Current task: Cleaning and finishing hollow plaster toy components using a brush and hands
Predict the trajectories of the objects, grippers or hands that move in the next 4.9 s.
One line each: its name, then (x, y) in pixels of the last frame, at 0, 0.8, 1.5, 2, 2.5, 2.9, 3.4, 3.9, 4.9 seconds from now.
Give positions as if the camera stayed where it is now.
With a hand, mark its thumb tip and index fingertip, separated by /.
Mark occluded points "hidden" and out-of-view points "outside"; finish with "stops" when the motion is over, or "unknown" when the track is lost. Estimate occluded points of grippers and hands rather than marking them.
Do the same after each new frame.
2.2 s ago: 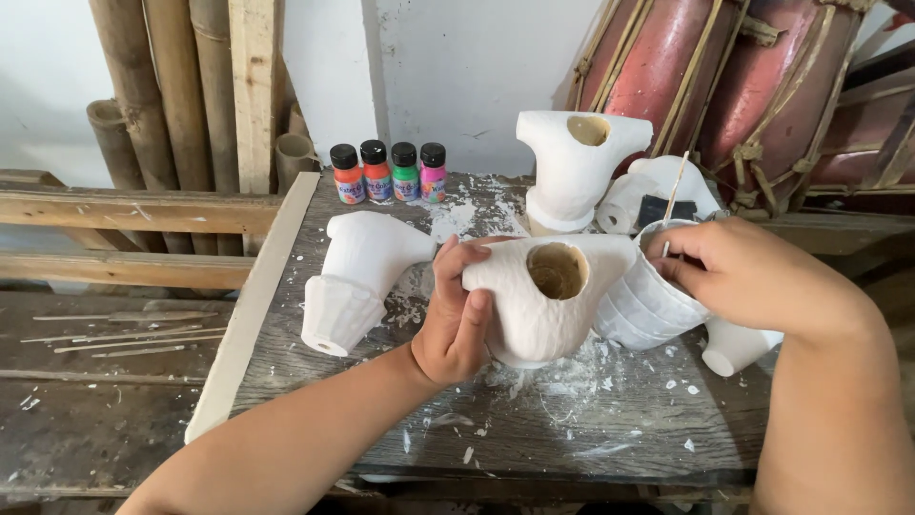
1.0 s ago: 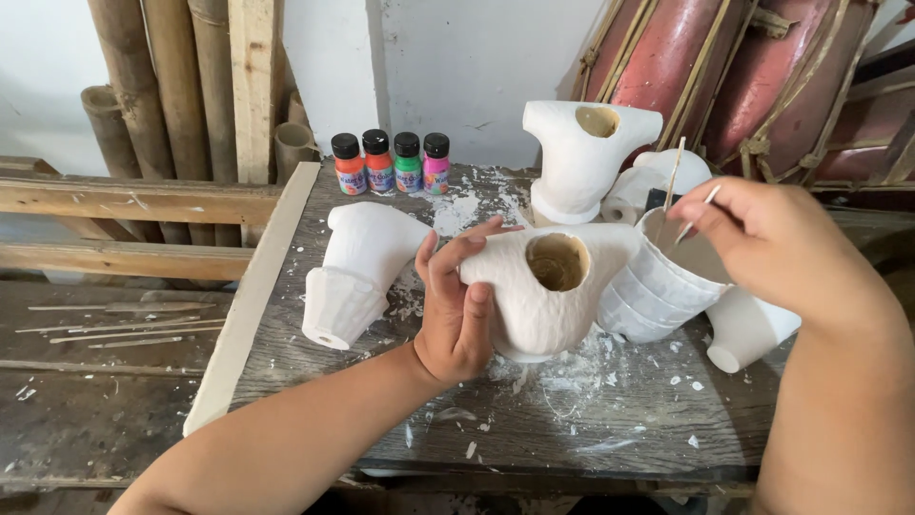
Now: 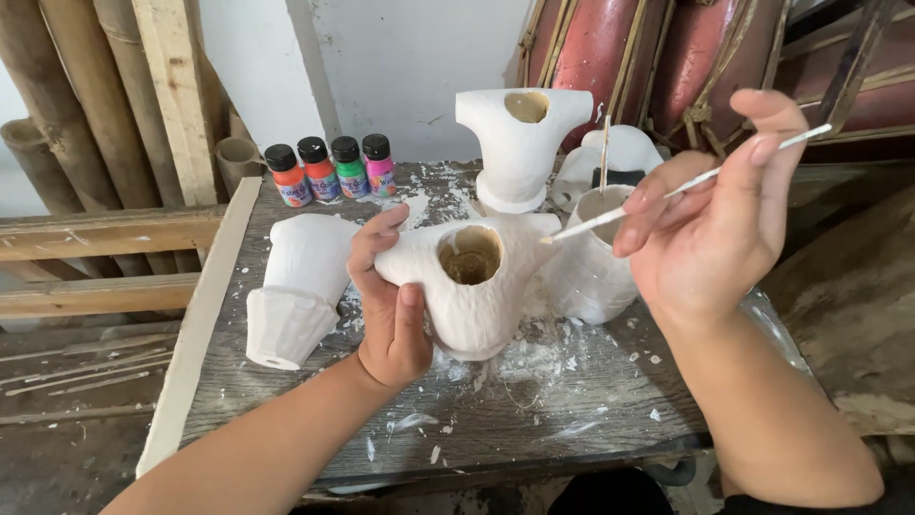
thin white paintbrush: (686, 185) (648, 223) (677, 225) (681, 209) (691, 206) (690, 214) (688, 208) (666, 210) (694, 200)
right hand: (771, 141)/(730, 104) (705, 193)/(685, 191) (712, 206)/(702, 191) (728, 181)/(710, 172) (740, 176)/(720, 168) (737, 189)/(718, 178) (741, 184)/(723, 171) (708, 186)/(701, 169) (726, 178)/(713, 159)

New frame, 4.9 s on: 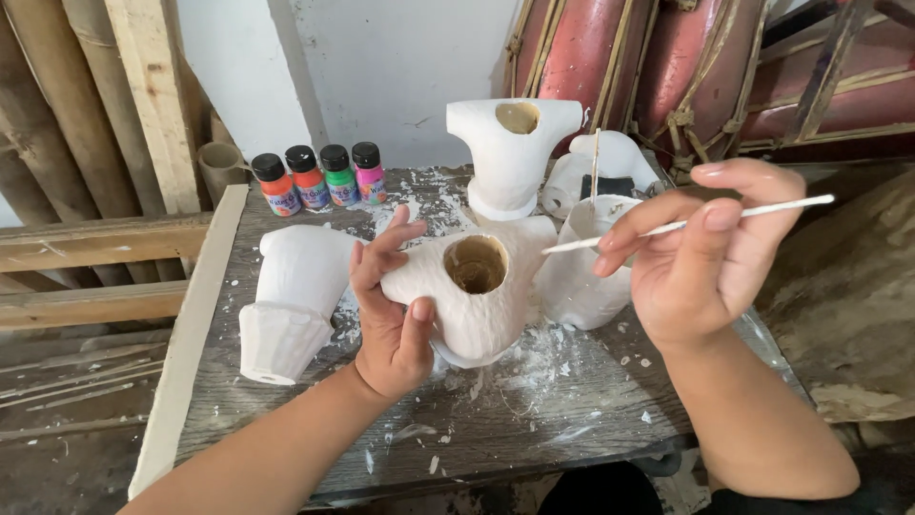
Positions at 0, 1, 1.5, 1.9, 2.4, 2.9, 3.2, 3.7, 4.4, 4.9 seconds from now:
hollow off-white plaster torso: (476, 298) (465, 293) (468, 295) (477, 303) (487, 313) stops
thin white paintbrush: (688, 225) (640, 167) (688, 180) (734, 179) (612, 225) (606, 244) (609, 251) (608, 244) (615, 242) (604, 252)
left hand: (421, 301)/(404, 266) (409, 295)/(394, 260) (413, 299)/(394, 258) (422, 309)/(403, 270) (433, 323)/(417, 271) (436, 325)/(415, 259) (436, 328)/(412, 255) (433, 326)/(397, 244) (427, 326)/(389, 245) (431, 323)/(397, 240)
right hand: (720, 206)/(705, 185) (628, 165)/(642, 150) (654, 186)/(683, 170) (726, 167)/(734, 151) (609, 235)/(590, 237) (616, 259)/(596, 271) (621, 266)/(604, 279) (623, 264)/(604, 277) (630, 262)/(612, 276) (620, 264)/(601, 280)

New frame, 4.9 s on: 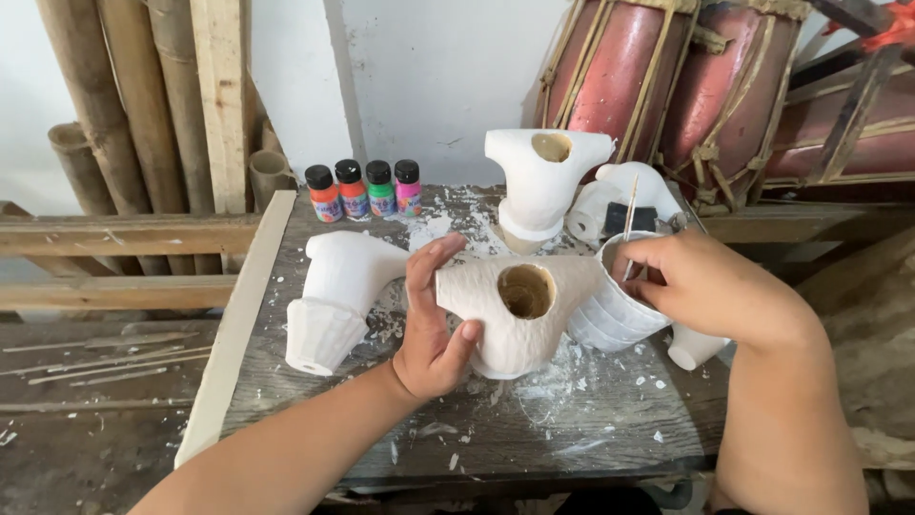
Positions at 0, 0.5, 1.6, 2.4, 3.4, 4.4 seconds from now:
thin white paintbrush: (628, 270) (627, 257) stops
left hand: (469, 321)/(442, 245) (460, 319)/(438, 240) (462, 329)/(458, 245) (467, 330)/(461, 244) (466, 332)/(462, 244) (518, 381)/(484, 257)
right hand: (641, 283)/(623, 296) (638, 269)/(614, 277) (629, 265)/(598, 269) (637, 263)/(606, 273) (637, 263)/(605, 270) (640, 266)/(598, 277)

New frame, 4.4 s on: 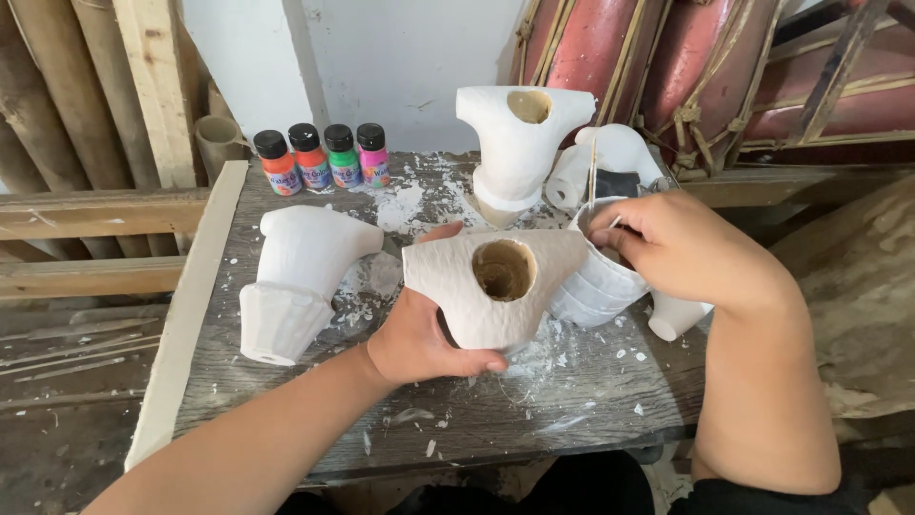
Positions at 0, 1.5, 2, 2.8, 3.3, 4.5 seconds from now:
hollow off-white plaster torso: (493, 290) (484, 284) (496, 290) (460, 260) (464, 269) (465, 271)
thin white paintbrush: (613, 223) (678, 206) (728, 204) (650, 224) (635, 227) (681, 230)
left hand: (497, 368)/(458, 233) (502, 344)/(485, 250) (474, 402)/(405, 276) (499, 314)/(439, 262) (508, 326)/(450, 278) (506, 327)/(448, 279)
right hand: (625, 239)/(581, 251) (719, 166)/(726, 148) (745, 182)/(747, 164) (640, 223)/(661, 218) (619, 225)/(644, 220) (640, 225)/(673, 229)

